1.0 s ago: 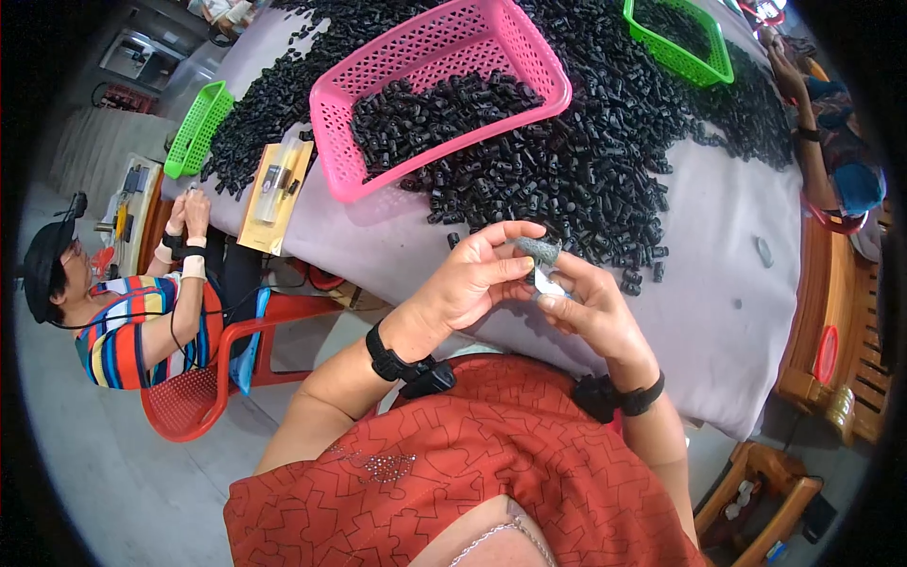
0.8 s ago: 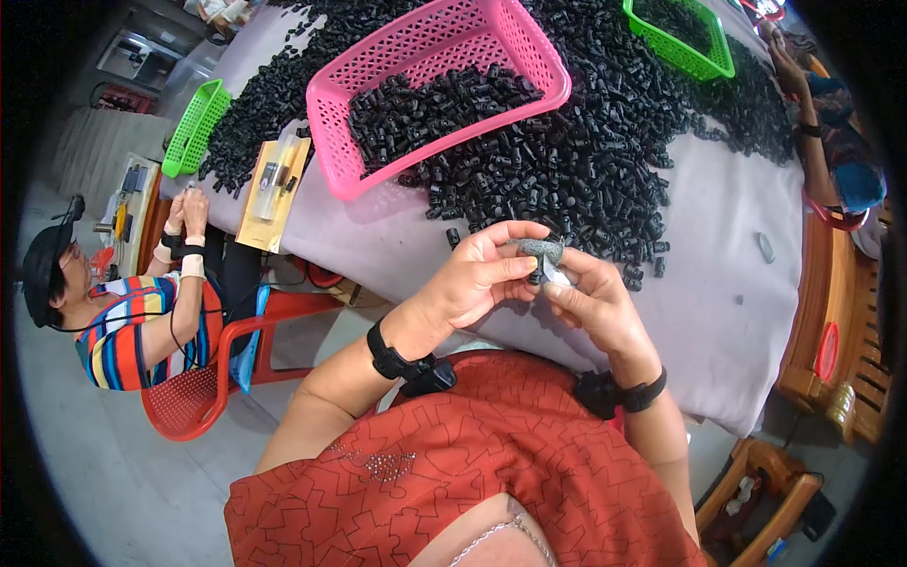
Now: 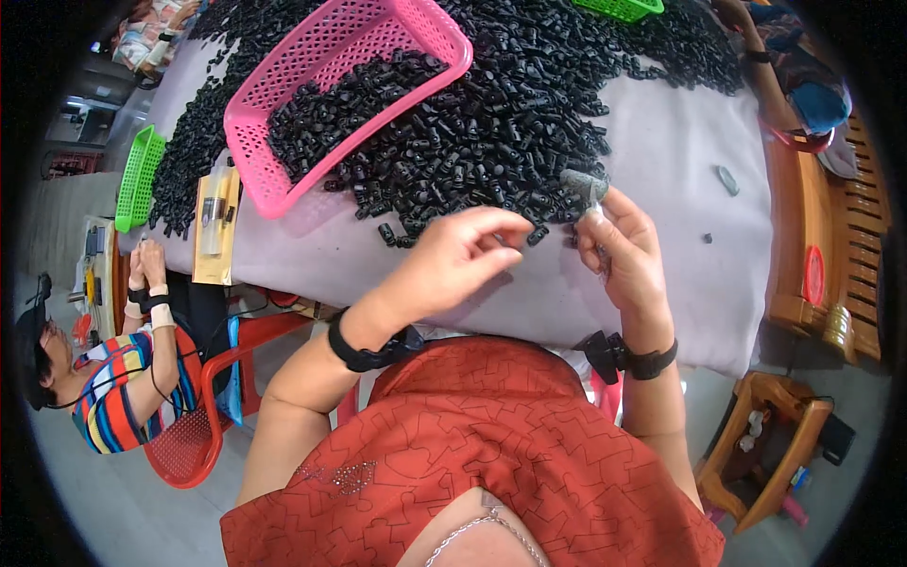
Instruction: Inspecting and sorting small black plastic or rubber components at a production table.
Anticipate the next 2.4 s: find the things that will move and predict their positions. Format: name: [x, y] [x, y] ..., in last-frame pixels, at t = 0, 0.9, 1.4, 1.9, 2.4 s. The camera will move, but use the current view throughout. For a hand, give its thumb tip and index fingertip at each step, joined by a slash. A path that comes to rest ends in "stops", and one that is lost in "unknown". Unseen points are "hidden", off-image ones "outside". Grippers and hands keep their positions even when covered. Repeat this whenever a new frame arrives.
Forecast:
small trimming knife: [595, 210] [553, 229] [605, 204] [575, 222] [513, 242]
small black cylindrical component: [537, 235] [533, 244] [539, 244] [520, 223] [463, 226]
left hand: [510, 249]/[521, 222] [499, 224]/[500, 217] [528, 248]/[533, 229] [511, 235]/[519, 217] [454, 235]/[468, 209]
right hand: [587, 209]/[571, 181] [547, 242]/[536, 225] [595, 211]/[581, 183] [566, 233]/[554, 215] [506, 257]/[492, 237]

